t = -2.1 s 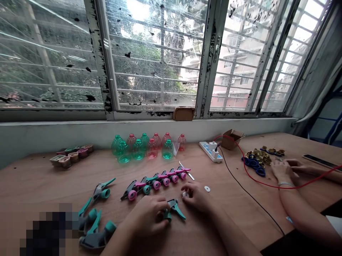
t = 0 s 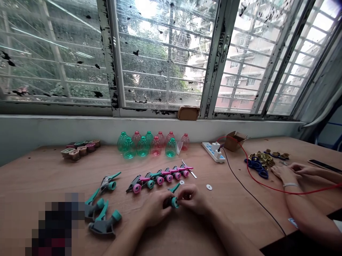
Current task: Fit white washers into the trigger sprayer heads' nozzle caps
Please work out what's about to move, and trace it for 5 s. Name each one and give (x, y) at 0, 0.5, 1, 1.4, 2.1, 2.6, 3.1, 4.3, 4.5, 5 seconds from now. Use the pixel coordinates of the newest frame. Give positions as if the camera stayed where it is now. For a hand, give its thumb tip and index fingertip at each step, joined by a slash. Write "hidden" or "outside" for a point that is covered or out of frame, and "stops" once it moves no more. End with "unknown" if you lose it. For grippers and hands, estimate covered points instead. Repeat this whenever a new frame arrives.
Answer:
teal and grey trigger sprayer head: (170, 201) (169, 201) (171, 197) (170, 199) (133, 175) (127, 181) stops
teal and grey trigger sprayer head: (108, 183) (108, 183) (108, 183) (108, 183) (108, 183) (100, 180) hidden (171, 201) (171, 202) (170, 195)
white washer: (182, 183) (182, 183) (182, 183) (182, 183) (182, 183) (182, 183) (183, 182) (183, 186) (183, 189) (180, 194)
left hand: (171, 207)/(176, 203) (171, 207)/(175, 205) (173, 206)/(176, 202) (172, 207)/(176, 203) (128, 179)/(133, 172) (119, 181)/(124, 174) unknown
right hand: (177, 202)/(178, 202) (176, 202)/(175, 203) (181, 199)/(178, 197) (179, 208)/(176, 207) (180, 197)/(179, 197) (185, 190)/(183, 184) (187, 186)/(183, 185) (184, 189)/(182, 186) (184, 189)/(185, 189) (178, 196)/(181, 194)

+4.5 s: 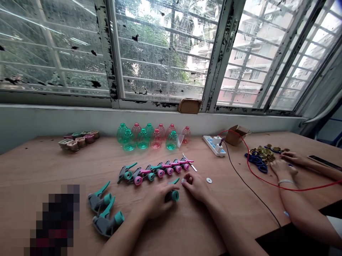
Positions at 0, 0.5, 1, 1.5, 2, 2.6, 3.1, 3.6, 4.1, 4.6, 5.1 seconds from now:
teal and grey trigger sprayer head: (172, 193) (170, 187) (171, 188) (170, 189) (170, 188) (139, 169) stops
teal and grey trigger sprayer head: (99, 201) (99, 201) (99, 201) (99, 201) (99, 201) (99, 201) (99, 201) (91, 201) hidden (188, 199) (198, 220)
white washer: (183, 181) (180, 185) (174, 189) hidden hidden hidden hidden hidden hidden hidden hidden
white washer: (209, 180) (209, 180) (209, 180) (209, 180) (209, 180) (209, 180) (208, 179) (207, 178) (205, 177) (192, 176) (189, 177)
left hand: (170, 201)/(180, 191) (170, 193)/(177, 181) (172, 193)/(180, 183) (172, 194)/(179, 189) (170, 192)/(179, 184) (137, 173)/(144, 165) (129, 169)/(124, 168) (119, 168)/(120, 169) (145, 157)/(147, 161) (178, 191)/(178, 185) (185, 233)/(198, 228)
right hand: (184, 181)/(184, 181) (178, 188)/(181, 186) (174, 191)/(176, 190) (175, 192)/(174, 192) (176, 191)/(172, 191) (181, 181)/(179, 181) (194, 173)/(198, 166) (207, 178)/(206, 176) (207, 179)/(203, 176) (193, 176)/(190, 176) (184, 179)/(182, 178)

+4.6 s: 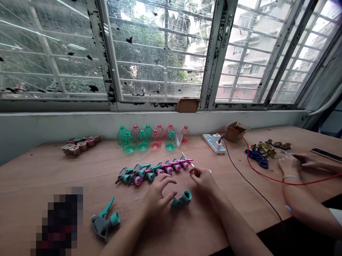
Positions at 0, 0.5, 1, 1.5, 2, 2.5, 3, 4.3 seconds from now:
teal and grey trigger sprayer head: (180, 200) (194, 219) (182, 214) (169, 189) (172, 192) (171, 192) (171, 191) (169, 189)
white washer: (191, 176) (188, 177) (185, 178) (183, 182) (178, 188) hidden hidden (173, 185)
left hand: (176, 191)/(177, 185) (184, 233)/(198, 227) (178, 218)/(192, 214) (175, 190)/(177, 188) (176, 195)/(182, 190) (176, 194)/(181, 191) (173, 195)/(178, 191) (174, 189)/(177, 187)
right hand: (193, 175)/(190, 175) (184, 179)/(181, 178) (184, 177)/(185, 177) (182, 182)/(185, 181) (178, 187)/(179, 186) (176, 188)/(178, 188) (177, 189)/(176, 189) (177, 191)/(175, 185)

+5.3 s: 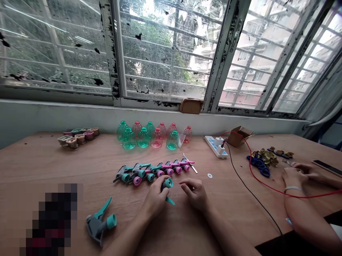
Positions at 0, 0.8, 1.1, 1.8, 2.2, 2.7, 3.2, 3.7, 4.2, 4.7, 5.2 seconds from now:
teal and grey trigger sprayer head: (167, 186) (153, 160) stops
teal and grey trigger sprayer head: (99, 226) (99, 226) (99, 226) (140, 201) (175, 190) (174, 190) (173, 186) (170, 185) stops
white washer: (210, 176) (210, 176) (210, 176) (209, 173) (209, 172) (200, 175) (188, 179) (173, 185) (172, 184) (172, 184) hidden
left hand: (167, 189)/(173, 180) (157, 162)/(154, 162) (152, 162)/(149, 160) (131, 206)/(144, 199) (172, 197)/(178, 193) (175, 196)/(178, 191) (173, 193)/(178, 185) (174, 190)/(178, 184) stops
right hand: (182, 185)/(179, 185) (179, 180)/(178, 186) (179, 180)/(177, 186) (201, 170)/(203, 168) (208, 174)/(208, 172) (204, 172)/(204, 171) (174, 177)/(174, 176) (174, 184)/(174, 183) (173, 184)/(171, 183) stops

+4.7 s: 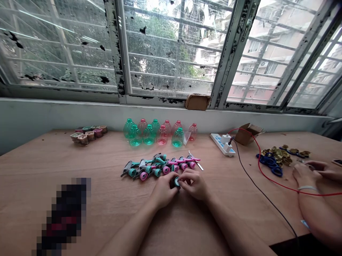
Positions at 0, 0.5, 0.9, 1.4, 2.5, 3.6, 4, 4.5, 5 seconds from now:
teal and grey trigger sprayer head: (175, 182) (175, 182) (175, 183) (175, 183) (175, 182) (154, 158) (156, 162) (153, 161) (153, 161)
left hand: (178, 187)/(184, 179) (178, 186)/(184, 180) (177, 187)/(186, 180) (177, 187)/(187, 180) (177, 189)/(184, 180) (151, 163)/(159, 155) (156, 165)/(160, 159) (178, 191)/(181, 193) (178, 190)/(180, 191)
right hand: (180, 182)/(177, 182) (178, 181)/(177, 182) (178, 181)/(177, 182) (179, 181)/(177, 184) (180, 188)/(178, 188) (194, 162)/(195, 166) (191, 166)/(192, 171) (185, 176)/(185, 179) (184, 180)/(185, 181)

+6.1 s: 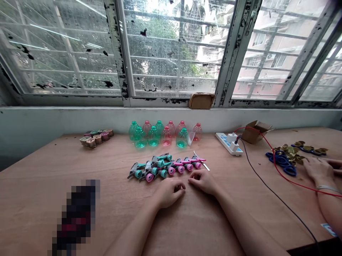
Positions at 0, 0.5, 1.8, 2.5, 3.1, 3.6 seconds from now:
metal tweezers: (202, 161) (202, 161) (202, 161) (201, 160) (213, 160) (214, 160)
right hand: (189, 180)/(190, 182) (190, 179)/(190, 181) (193, 171)/(194, 175) (205, 165)/(207, 165) (217, 163)/(218, 164) (219, 164)/(216, 162)

